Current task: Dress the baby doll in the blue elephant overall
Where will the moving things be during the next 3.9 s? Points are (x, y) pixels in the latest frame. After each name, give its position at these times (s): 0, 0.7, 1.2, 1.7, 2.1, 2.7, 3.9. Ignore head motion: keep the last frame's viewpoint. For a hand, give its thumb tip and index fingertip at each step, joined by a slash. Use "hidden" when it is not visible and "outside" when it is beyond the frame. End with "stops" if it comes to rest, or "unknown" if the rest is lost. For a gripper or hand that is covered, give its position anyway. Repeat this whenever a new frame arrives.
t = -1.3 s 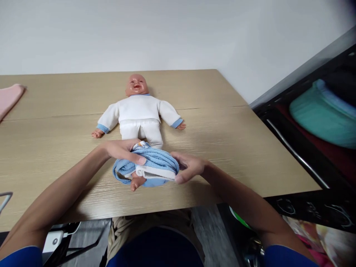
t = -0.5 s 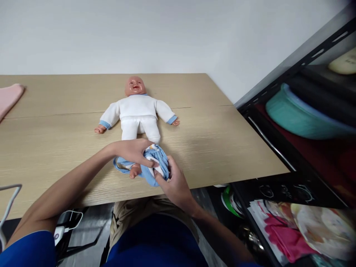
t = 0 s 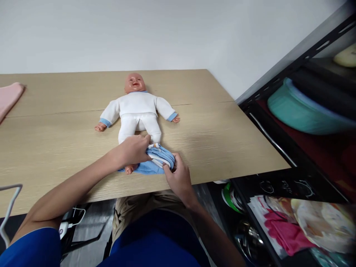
blue elephant overall: (154, 160) (148, 155) (149, 147) (148, 148) (148, 148) (147, 149) (146, 143)
left hand: (149, 157)/(148, 148) (151, 153)/(155, 139) (154, 153)/(155, 143) (149, 153)/(150, 151) (145, 151)/(145, 149) (144, 156)/(142, 150) (142, 150)/(133, 145)
right hand: (163, 164)/(166, 159) (159, 160)/(167, 149) (164, 150)/(163, 145) (169, 154)/(166, 146) (167, 142)/(166, 140) (167, 154)/(159, 149) (164, 146)/(153, 138)

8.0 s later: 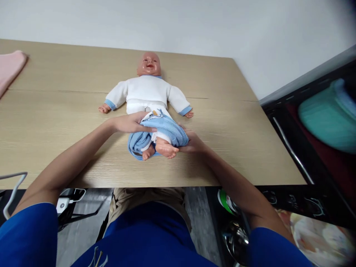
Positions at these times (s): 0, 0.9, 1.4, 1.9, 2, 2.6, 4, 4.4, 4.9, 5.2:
blue elephant overall: (157, 132) (158, 131) (157, 130) (158, 131) (158, 133) (154, 132) (153, 123) (150, 122) stops
left hand: (159, 133)/(158, 129) (161, 133)/(158, 130) (162, 134)/(160, 130) (159, 135)/(158, 124) (156, 136)/(154, 123) (136, 137)/(135, 130) (133, 110)/(131, 112) (131, 109)/(126, 107) (131, 95)/(128, 100) (129, 99)/(126, 106)

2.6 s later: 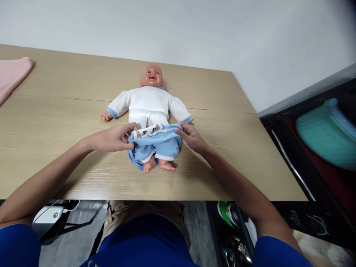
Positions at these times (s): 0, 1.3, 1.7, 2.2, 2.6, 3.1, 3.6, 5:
baby doll in white top: (149, 112) (149, 112) (149, 112) (149, 112) (149, 112) (154, 122) (152, 118) hidden
blue elephant overall: (155, 143) (154, 133) (152, 133) (151, 131) (151, 129) (153, 130) (151, 125) hidden
left hand: (137, 147)/(137, 141) (135, 121)/(133, 121) (134, 119)/(129, 116) (134, 105)/(131, 110) (132, 109)/(128, 115) (134, 110)/(130, 113) unknown
right hand: (173, 132)/(174, 135) (173, 117)/(170, 118) (167, 118)/(169, 120) (172, 111)/(169, 113) (169, 117)/(167, 117) (173, 115)/(171, 115) (168, 101)/(168, 110) (149, 155)/(144, 145)

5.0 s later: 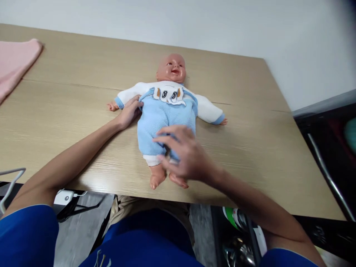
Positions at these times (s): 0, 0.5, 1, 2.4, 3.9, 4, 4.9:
right hand: (161, 152)/(156, 141) (149, 166)/(150, 167) (139, 97)/(140, 97) (142, 97)/(149, 95) (161, 79)/(170, 82) (161, 82)/(168, 84) (208, 124)/(215, 114)

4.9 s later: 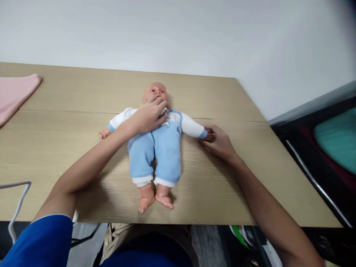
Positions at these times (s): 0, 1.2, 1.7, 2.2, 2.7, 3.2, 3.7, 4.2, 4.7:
left hand: (167, 117)/(169, 111) (176, 115)/(172, 115) (167, 108)/(167, 105) (160, 110)/(165, 106) (170, 108)/(169, 106) (136, 123)/(135, 123) (135, 126)/(133, 127) (129, 122)/(129, 120) (179, 124)/(177, 112)
right hand: (196, 139)/(201, 130) (187, 117)/(187, 124) unknown

